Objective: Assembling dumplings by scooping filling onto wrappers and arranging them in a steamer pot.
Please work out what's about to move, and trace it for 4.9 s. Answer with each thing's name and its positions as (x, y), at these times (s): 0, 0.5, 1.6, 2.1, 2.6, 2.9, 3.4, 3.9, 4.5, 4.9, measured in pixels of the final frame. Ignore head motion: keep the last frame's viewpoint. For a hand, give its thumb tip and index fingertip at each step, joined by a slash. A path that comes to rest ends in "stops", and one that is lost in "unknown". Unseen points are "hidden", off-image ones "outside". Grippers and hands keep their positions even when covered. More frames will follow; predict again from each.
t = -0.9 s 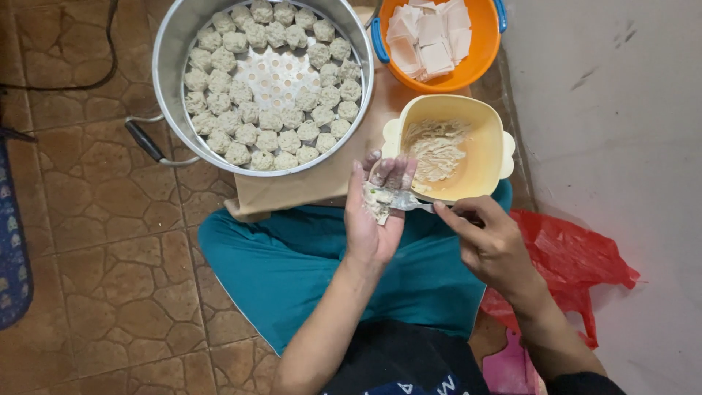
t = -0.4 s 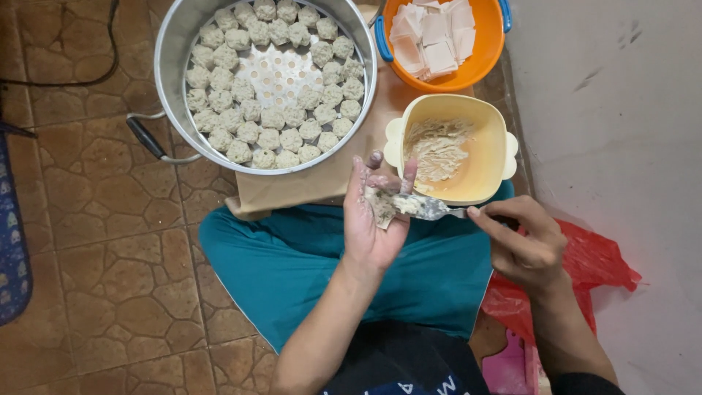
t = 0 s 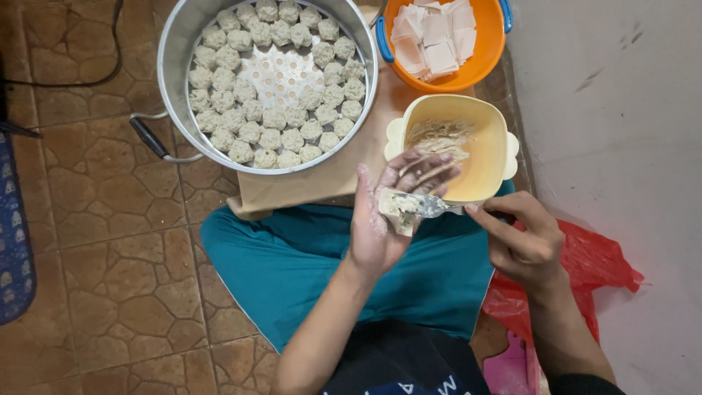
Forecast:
metal fork: (455, 210) (447, 214) (437, 223) (444, 222) (441, 220) (449, 222) (445, 226) (457, 213) (456, 222) (455, 215)
dumpling wrapper with filling: (398, 210) (392, 208) (379, 206) (375, 206) (385, 211) (382, 207) (377, 207) (389, 209) (377, 206) (386, 210)
left hand: (357, 165)/(419, 148) (394, 177)/(411, 158) (376, 178)/(395, 156) (370, 183)/(380, 156) (384, 172)/(412, 161) (381, 178)/(381, 156) (369, 174)/(373, 162) (388, 176)/(417, 159) (372, 182)/(376, 158) (380, 171)/(406, 153)
right hand: (496, 209)/(467, 207) (490, 214)/(459, 212) (475, 229)/(446, 219) (479, 233)/(457, 221) (479, 221)/(456, 219) (480, 235)/(462, 219) (485, 237)/(459, 224) (486, 218)/(474, 208) (484, 233)/(469, 218) (486, 219)/(470, 211)

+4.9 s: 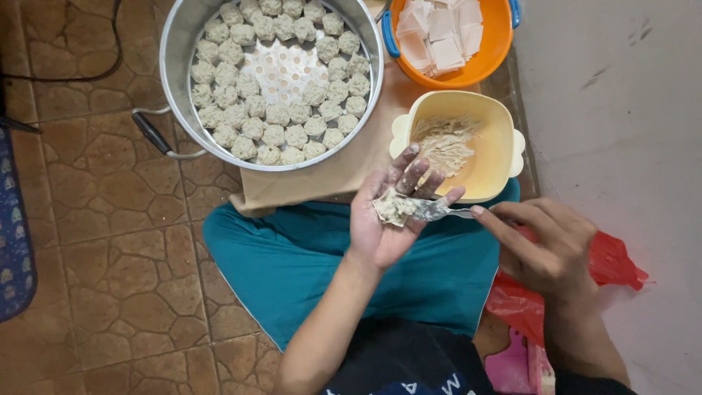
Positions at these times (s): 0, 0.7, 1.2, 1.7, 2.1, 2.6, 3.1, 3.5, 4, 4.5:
metal fork: (463, 213) (452, 229) (461, 223) (458, 220) (454, 203) (501, 145) (480, 134) (461, 137) (486, 159) (422, 203)
dumpling wrapper with filling: (393, 207) (382, 206) (388, 210) (395, 208) (395, 196) (389, 179) (386, 178) (386, 179) (383, 183) (382, 190)
left hand: (386, 168)/(413, 150) (374, 171)/(379, 154) (390, 180)/(398, 153) (382, 172)/(420, 162) (393, 163)/(408, 154) (383, 152)/(399, 143) (381, 151)/(398, 137) (381, 150)/(398, 135) (371, 155)/(393, 140) (359, 157)/(390, 139)
right hand: (494, 217)/(478, 208) (490, 236)/(467, 226) (495, 233)/(480, 219) (492, 227)/(473, 217) (504, 215)/(471, 206) (519, 157)/(519, 158) (493, 142)/(496, 145) (468, 137)/(465, 139) (498, 164)/(487, 159) (455, 215)/(431, 206)

